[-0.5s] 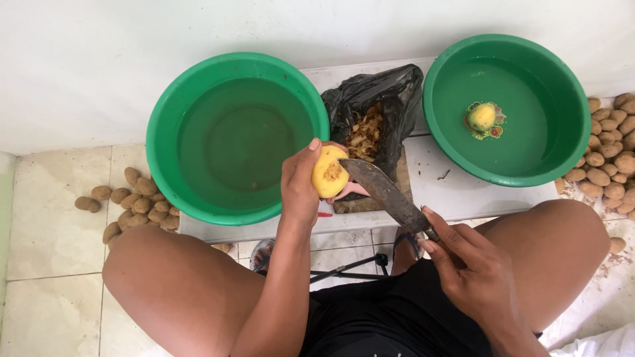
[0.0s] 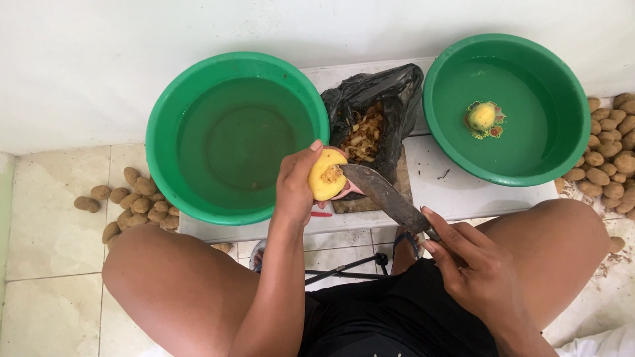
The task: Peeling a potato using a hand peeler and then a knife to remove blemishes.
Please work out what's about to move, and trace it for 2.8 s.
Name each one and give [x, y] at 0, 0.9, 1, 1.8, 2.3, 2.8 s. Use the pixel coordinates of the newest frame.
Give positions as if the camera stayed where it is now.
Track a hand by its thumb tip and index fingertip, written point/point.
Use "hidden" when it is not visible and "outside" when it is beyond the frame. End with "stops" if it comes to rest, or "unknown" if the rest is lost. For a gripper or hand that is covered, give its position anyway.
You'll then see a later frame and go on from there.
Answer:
peeled yellow potato with a brown blemish: [327, 174] [326, 183] [325, 185] [325, 198] [326, 186] [320, 165]
left hand: [319, 144]/[346, 162] [326, 149]/[344, 184] [327, 151]/[341, 186] [335, 163]/[349, 188] [329, 154]/[342, 186] [301, 142]/[331, 149]
right hand: [428, 242]/[427, 211] [434, 242]/[431, 213] [434, 241]/[430, 210] [447, 238]/[437, 204] [449, 233]/[438, 198] [432, 240]/[430, 203]

